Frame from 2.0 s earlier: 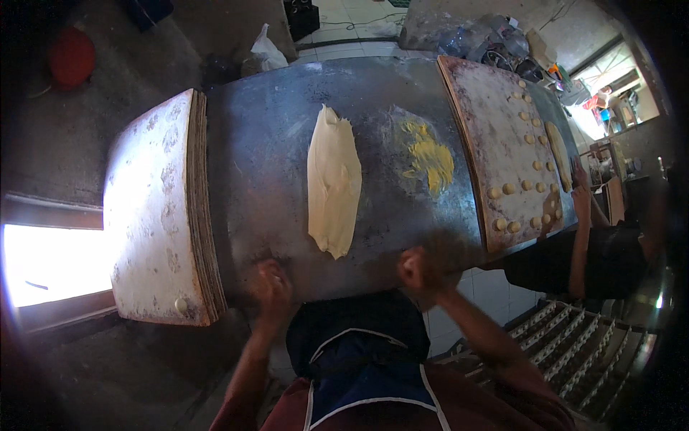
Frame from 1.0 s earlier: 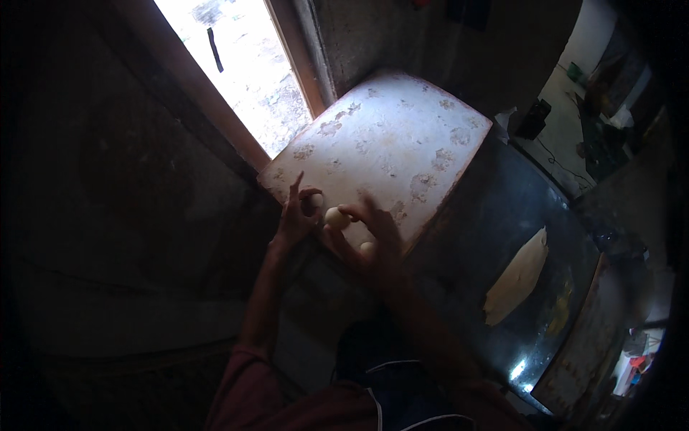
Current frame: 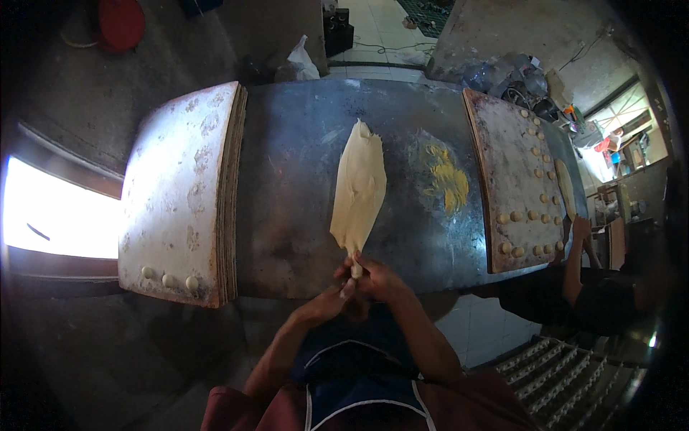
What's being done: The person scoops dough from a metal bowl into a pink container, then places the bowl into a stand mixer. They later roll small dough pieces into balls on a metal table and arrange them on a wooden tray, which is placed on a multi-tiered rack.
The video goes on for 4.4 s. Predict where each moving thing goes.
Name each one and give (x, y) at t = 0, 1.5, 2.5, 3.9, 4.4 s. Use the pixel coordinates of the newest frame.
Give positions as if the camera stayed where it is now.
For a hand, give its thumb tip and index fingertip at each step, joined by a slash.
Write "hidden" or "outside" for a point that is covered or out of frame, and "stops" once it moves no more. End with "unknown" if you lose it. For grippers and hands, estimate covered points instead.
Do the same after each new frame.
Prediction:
left hand: (349, 273)/(360, 283) (308, 245)/(301, 239) (299, 260)/(296, 254) (299, 273)/(290, 259) (335, 274)/(330, 260)
right hand: (356, 260)/(347, 265) (382, 242)/(390, 237) (403, 254)/(410, 248) (344, 298)/(346, 282) (339, 246)/(331, 253)

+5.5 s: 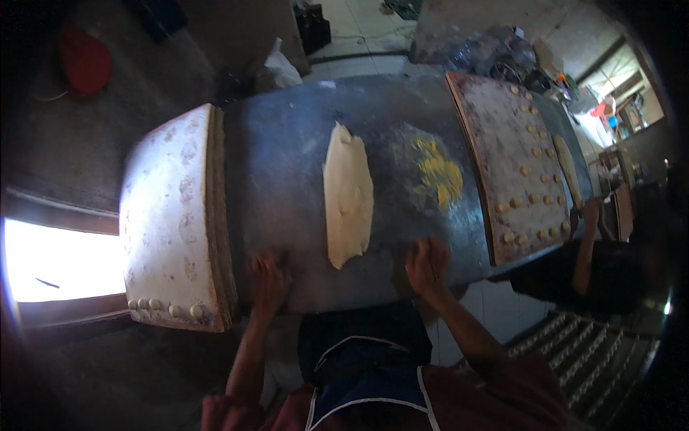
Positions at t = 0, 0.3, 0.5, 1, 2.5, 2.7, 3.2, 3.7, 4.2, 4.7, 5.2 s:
small dough ball: hidden (299, 278) (296, 277) (289, 274) (194, 279) stops
small dough ball: hidden (411, 274) (413, 271) (419, 264) (179, 237) stops
left hand: (281, 265)/(272, 256) (299, 271)/(289, 269) (308, 264)/(298, 260) (294, 268)/(284, 262) (259, 298)/(237, 283) (329, 261)/(322, 244) (342, 246)/(353, 253) (360, 305)/(362, 294) (293, 254)/(278, 243) (300, 271)/(291, 268) (292, 282)/(285, 269)
right hand: (402, 254)/(410, 244) (397, 267)/(404, 259) (382, 254)/(389, 245) (399, 255)/(408, 248) (267, 301)/(264, 270) (359, 300)/(363, 286) (351, 270)/(351, 269) (301, 280)/(287, 253) (377, 248)/(386, 232) (380, 264)/(382, 255) (360, 291)/(363, 283)

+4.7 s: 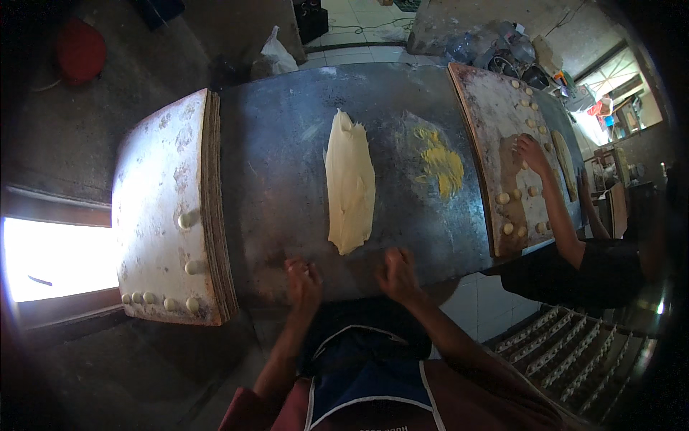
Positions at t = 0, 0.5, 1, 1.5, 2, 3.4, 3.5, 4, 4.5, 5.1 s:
small dough ball: hidden (378, 275) hidden hidden hidden hidden (196, 263) stops
small dough ball: (307, 269) (297, 262) (290, 266) (283, 269) (277, 272) (220, 211) (296, 242) hidden hidden hidden
left hand: (306, 257)/(297, 254) (298, 268)/(292, 255) (310, 244)/(299, 242) (279, 235)/(268, 234) (282, 267)/(273, 253) (224, 219)/(213, 203) (284, 250)/(270, 222) (339, 269)/(319, 232) (320, 266)/(297, 230) (300, 271)/(277, 238)
right hand: (388, 253)/(390, 244) (369, 279)/(372, 271) (388, 250)/(398, 247) (413, 242)/(420, 237) (416, 256)/(423, 250) (344, 288)/(348, 266) (337, 287)/(333, 262) (400, 231)/(416, 225) (393, 253)/(400, 248) (419, 256)/(425, 255)

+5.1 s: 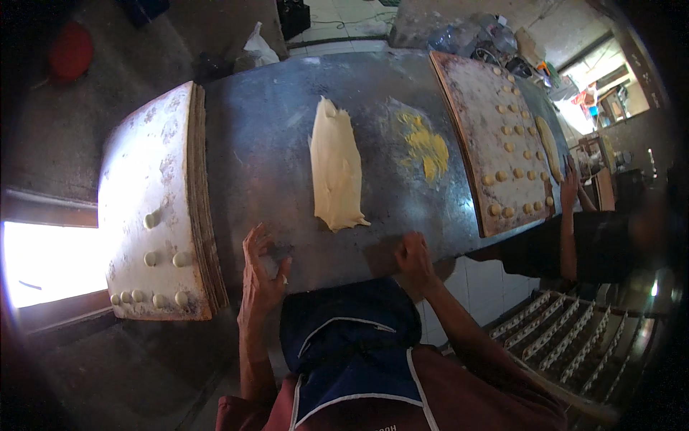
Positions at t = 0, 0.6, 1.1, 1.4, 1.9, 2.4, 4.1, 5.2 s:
small dough ball: hidden (380, 225) (169, 213) stops
small dough ball: hidden hidden hidden hidden hidden hidden (298, 268) (274, 265)
small dough ball: hidden hidden hidden hidden hidden hidden (391, 262) (405, 235)
left hand: (286, 261)/(261, 228) (273, 282)/(248, 254) (253, 307)/(226, 285) (316, 254)/(303, 231) (346, 247)/(341, 233) (345, 227)/(358, 235) (295, 248)/(287, 244) (278, 274)/(276, 257)
right hand: (405, 239)/(410, 238) (369, 234)/(367, 218) (213, 248)/(205, 198) (363, 270)/(394, 237) (350, 235)/(340, 243) (357, 288)/(359, 284) (379, 237)/(386, 231) (402, 239)/(404, 227)

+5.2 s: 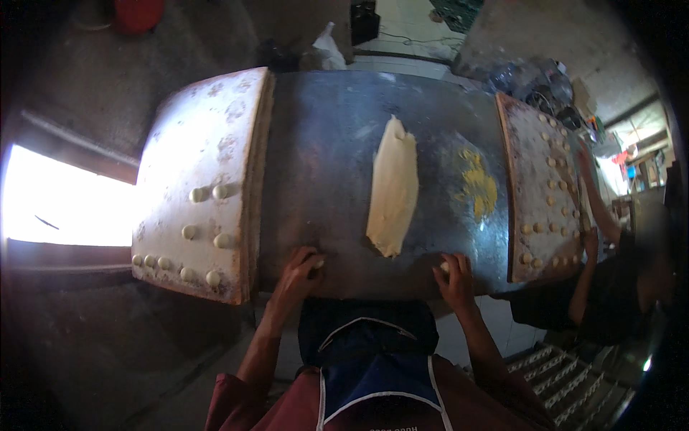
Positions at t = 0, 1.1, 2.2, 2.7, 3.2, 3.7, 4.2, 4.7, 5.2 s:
small dough ball: (319, 263) (172, 224) stops
small dough ball: (445, 266) (179, 192) stops
small dough ball: hidden hidden (353, 246) (342, 230) (341, 270) (338, 240) (239, 235) (143, 228) (153, 224)
small dough ball: hidden hidden hidden hidden (421, 287) (377, 264) (301, 222) (201, 162) (159, 190)
left hand: (319, 272)/(323, 256) (358, 254)/(356, 231) (385, 286)/(384, 283) (339, 236)/(333, 227) (345, 251)/(336, 246) (335, 242)/(327, 236) (327, 270)/(330, 260) (151, 232)/(122, 221) (191, 250)/(163, 232)
right hand: (442, 269)/(447, 259) (391, 285)/(407, 267) (347, 252)/(335, 241) (416, 237)/(430, 223) (418, 268)/(425, 265) (423, 244)/(431, 245) (443, 269)/(450, 260) (200, 174)/(177, 131) (221, 208)/(225, 159)

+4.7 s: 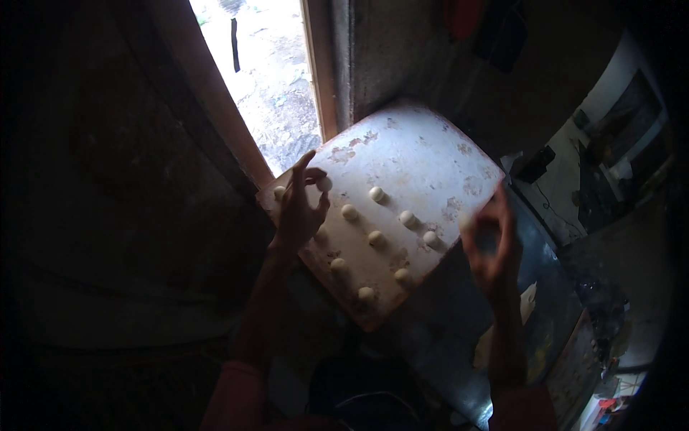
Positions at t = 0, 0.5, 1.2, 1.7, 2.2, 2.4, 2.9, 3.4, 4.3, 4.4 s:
long slab of dough: (517, 318) (517, 318) (502, 328) stops
small dough ball: (469, 223) (360, 169) stops
small dough ball: hidden hidden hidden hidden (446, 350) (421, 346) (435, 324) (432, 329) (426, 341) (415, 326)
left hand: (325, 195)/(314, 157) (366, 260)/(358, 219) (466, 365)/(459, 374) (468, 357)/(468, 371) (447, 390)/(442, 387) (428, 366)/(432, 359) (441, 322)/(440, 312) (440, 340)/(441, 334) (411, 349)/(425, 343) (405, 336)/(422, 325)
right hand: (469, 236)/(499, 197) (427, 256)/(473, 233) (471, 384)/(475, 378) (452, 394)/(446, 395) (444, 352)/(445, 341) (465, 386)/(471, 380) (474, 381)/(482, 381) (468, 379)/(477, 378) (473, 398)/(480, 393) (479, 398)/(483, 392)

